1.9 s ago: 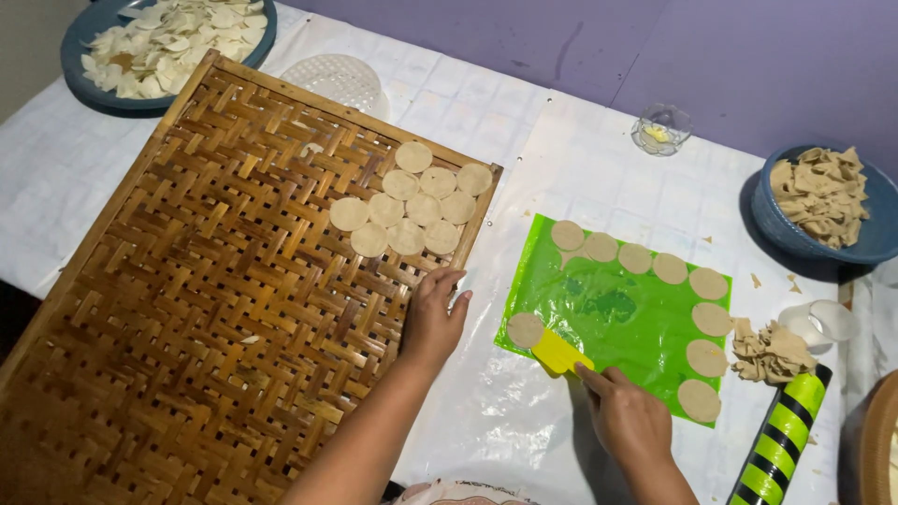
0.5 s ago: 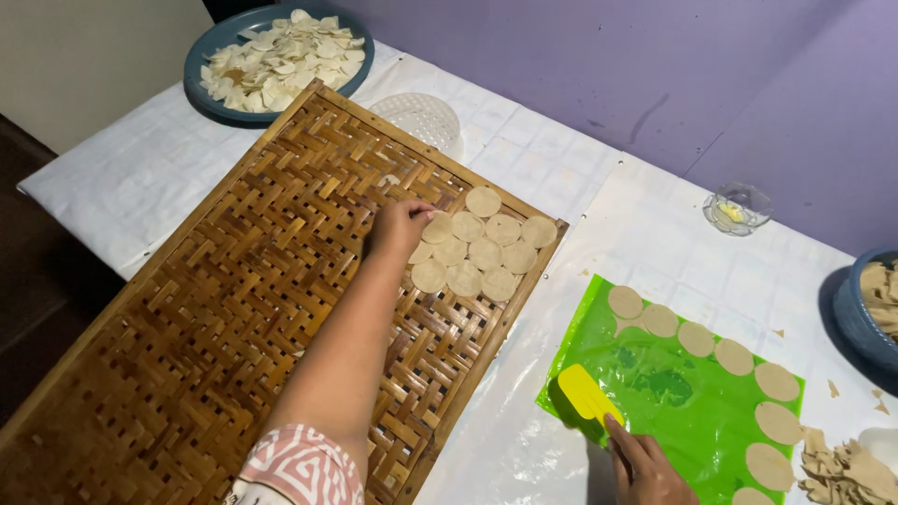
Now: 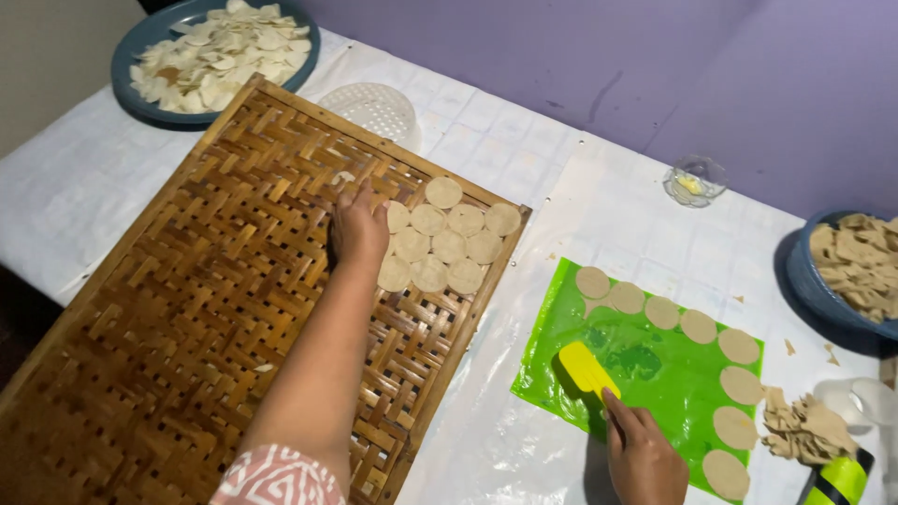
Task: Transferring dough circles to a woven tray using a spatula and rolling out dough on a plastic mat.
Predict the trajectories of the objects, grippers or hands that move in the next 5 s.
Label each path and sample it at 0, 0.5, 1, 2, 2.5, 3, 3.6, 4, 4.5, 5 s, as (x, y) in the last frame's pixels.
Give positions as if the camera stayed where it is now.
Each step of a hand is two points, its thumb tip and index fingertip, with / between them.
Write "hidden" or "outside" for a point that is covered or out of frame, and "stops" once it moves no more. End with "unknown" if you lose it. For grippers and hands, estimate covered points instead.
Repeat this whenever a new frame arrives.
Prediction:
yellow spatula: (589, 372) (607, 347) (595, 335) (613, 314) (564, 332) (561, 328) (585, 339) (642, 339) (633, 324) (537, 335)
small dough scrap: (593, 304) (593, 304) (572, 313) (539, 342) (532, 345) (525, 348) stops
dough circle: (592, 282) (592, 282) (592, 282) (592, 282) (536, 302) (405, 206) (407, 192) stops
dough circle: (626, 297) (626, 297) (626, 297) (626, 297) (626, 297) (626, 297) (626, 297) (626, 297) (614, 298) (509, 308)
left hand: (384, 207)/(369, 181) (519, 360)/(526, 341) (525, 373)/(524, 334) (535, 350)/(537, 323) (520, 299)/(530, 301) (400, 212)/(403, 203) (394, 184)/(391, 175) (451, 227)/(440, 202) (519, 303)/(519, 292) (502, 304)/(503, 300)
right hand: (613, 421)/(611, 395) (623, 376)/(623, 370) (619, 384)/(608, 349) (627, 352)/(619, 331) (592, 381)/(582, 348) (587, 380)/(579, 347) (609, 388)/(605, 361) (652, 377)/(652, 359) (643, 371)/(644, 343) (559, 384)/(553, 351)

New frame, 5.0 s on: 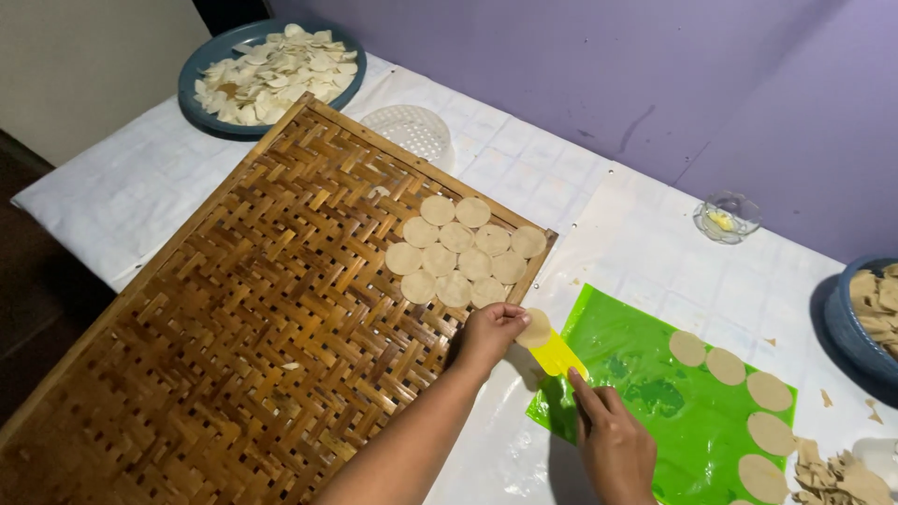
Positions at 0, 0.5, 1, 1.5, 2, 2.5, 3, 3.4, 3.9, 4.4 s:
yellow spatula: (558, 356) (566, 357) (582, 369) (677, 390) (712, 389) (617, 377) (568, 368) (582, 371) (608, 377) (747, 411)
dough circle: (532, 327) (397, 213) (407, 201) stops
dough circle: (686, 348) (686, 348) (686, 348) (686, 348) (686, 348) (590, 344) (471, 291) (406, 239) (392, 225) (390, 228)
left hand: (525, 322)/(526, 318) (390, 209)/(392, 210) (397, 190)/(400, 192) (410, 206)/(390, 184) (518, 305)/(516, 282) (555, 327)/(577, 354) (478, 292)/(478, 292) (396, 232)/(399, 228) (371, 219)/(383, 217) (460, 265)/(456, 244)
right hand: (579, 408)/(574, 374) (592, 409)/(587, 381) (604, 420)/(601, 393) (688, 445)/(692, 419) (718, 431)/(721, 414) (639, 432)/(636, 399) (594, 420)/(587, 390) (605, 421)/(601, 395) (632, 430)/(628, 405) (752, 454)/(756, 442)

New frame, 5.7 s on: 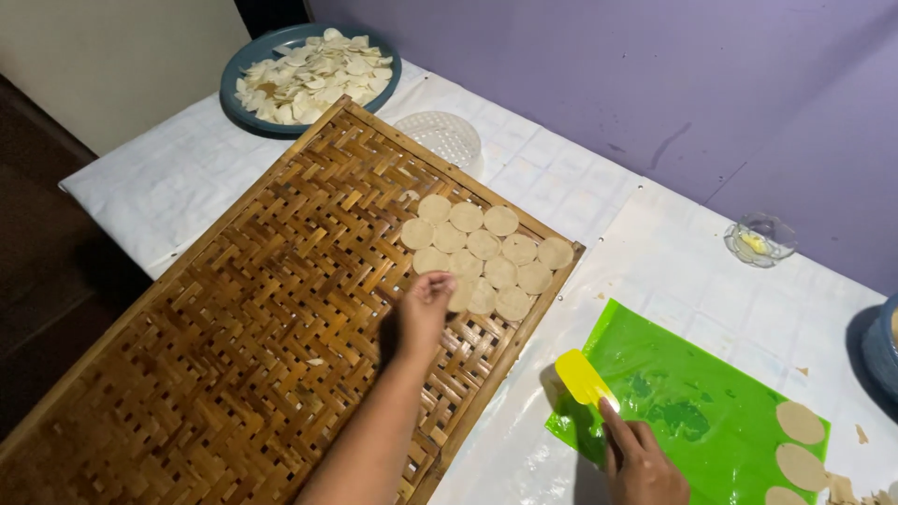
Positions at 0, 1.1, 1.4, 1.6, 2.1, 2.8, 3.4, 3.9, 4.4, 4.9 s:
yellow spatula: (585, 380) (690, 434) (803, 473) (826, 478) (830, 457) (605, 389) (612, 384) (626, 405) outside outside
dough circle: (446, 288) (392, 255) (405, 260) stops
dough circle: (800, 422) (800, 422) (800, 422) (800, 422) (813, 421) (575, 359) (405, 235) (391, 228) (400, 231) (400, 231)
left hand: (449, 288)/(449, 284) (388, 235)/(378, 220) (470, 273)/(469, 257) (526, 315)/(527, 297) (587, 368)/(589, 343) (566, 355)/(567, 353) (393, 233)/(393, 233) (376, 232)/(377, 230) (606, 392)/(609, 359) (658, 476)/(661, 437)
right hand: (612, 438)/(605, 405) (701, 495)/(708, 471) outside outside outside/(832, 482) (630, 450)/(624, 413) (638, 443)/(633, 411) (651, 462)/(647, 433) outside outside

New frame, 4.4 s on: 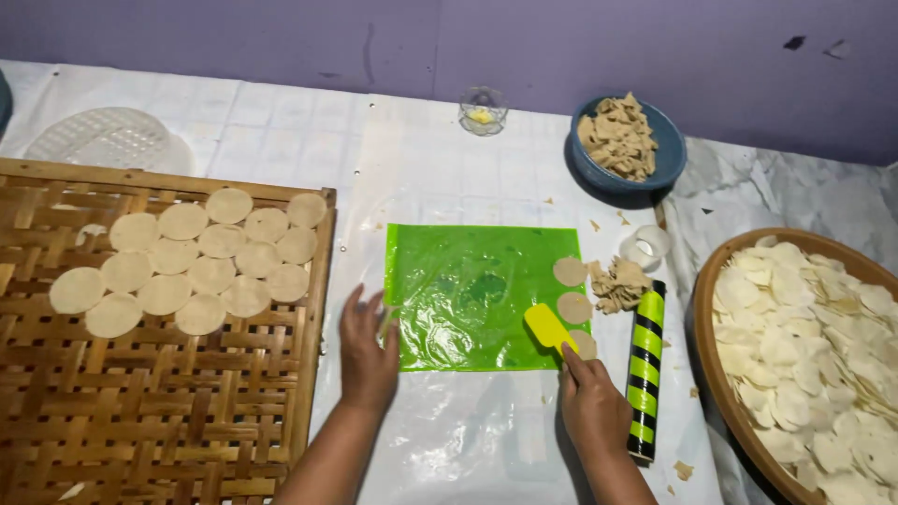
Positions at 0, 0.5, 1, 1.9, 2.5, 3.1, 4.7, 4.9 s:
yellow spatula: (550, 330) (606, 343) (572, 340) (449, 355) (460, 354) (578, 366) (455, 348) (435, 344)
dough circle: (574, 306) (574, 306) (544, 311) (203, 345) (163, 333) stops
dough circle: (582, 345) (582, 345) (582, 345) (582, 345) (582, 345) (582, 345) (424, 327) (291, 315)
left hand: (394, 324)/(383, 294) (469, 360)/(458, 329) (462, 355)/(458, 335) (196, 356)/(195, 349) (146, 340)/(122, 337) (443, 348)/(422, 317) (410, 340)/(408, 334) (279, 325)/(280, 316)
right hand: (567, 371)/(566, 351) (618, 379)/(621, 362) (594, 382)/(588, 357) (489, 387)/(474, 365) (499, 387)/(485, 365) (597, 416)/(595, 390) (495, 393)/(475, 361) (480, 388)/(456, 354)

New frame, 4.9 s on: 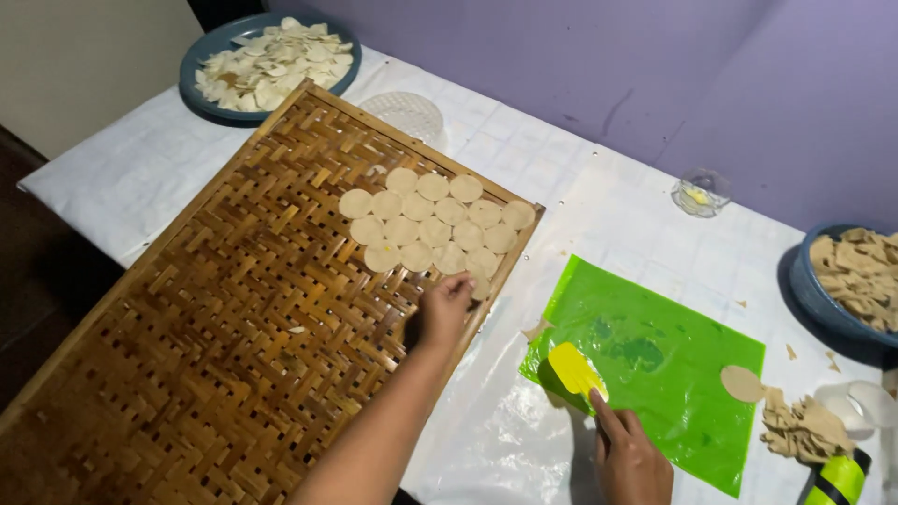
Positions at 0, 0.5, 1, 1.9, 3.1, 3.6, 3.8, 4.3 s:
yellow spatula: (578, 373) (592, 370) (603, 367) (785, 400) (599, 357) (616, 369) (673, 391) (793, 477)
dough circle: (742, 383) (742, 383) (742, 383) (746, 381) (369, 174) (372, 172) (383, 176) (383, 176)
dough circle: (476, 285) (410, 160) (419, 157) stops
left hand: (471, 286)/(471, 281) (405, 161)/(404, 154) (401, 145)/(388, 123) (602, 377)/(609, 352) (362, 172)/(365, 166) (358, 166)/(358, 165) (368, 164)/(356, 156) (585, 334)/(589, 310)

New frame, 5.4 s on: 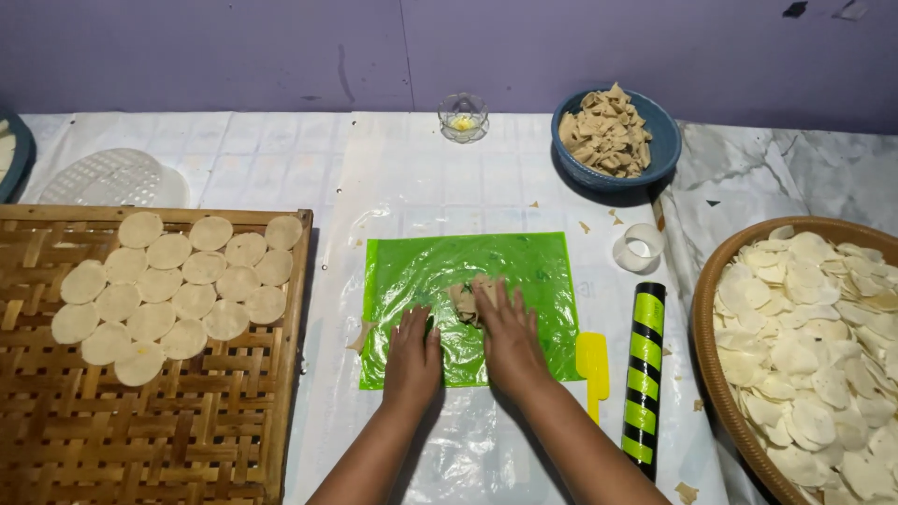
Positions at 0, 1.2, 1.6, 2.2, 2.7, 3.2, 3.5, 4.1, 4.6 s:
green and black striped rolling pin: (644, 379) (509, 282) (480, 293) (481, 275) (487, 316) (480, 257) (479, 259) (484, 322) (471, 298)
left hand: (436, 329)/(430, 308) (451, 238)/(429, 203) (437, 274)/(436, 250) (440, 240)/(432, 211) (443, 320)/(430, 286) (447, 218)/(433, 198) (447, 218)/(436, 201) (446, 342)/(446, 304) (434, 275)/(428, 259)
right hand: (490, 325)/(477, 287) (561, 328)/(558, 282) (498, 289)/(514, 252) (505, 239)/(527, 215) (512, 338)/(538, 293) (499, 221)/(512, 198) (500, 223)/(517, 199) (527, 344)/(515, 302) (492, 272)/(502, 248)

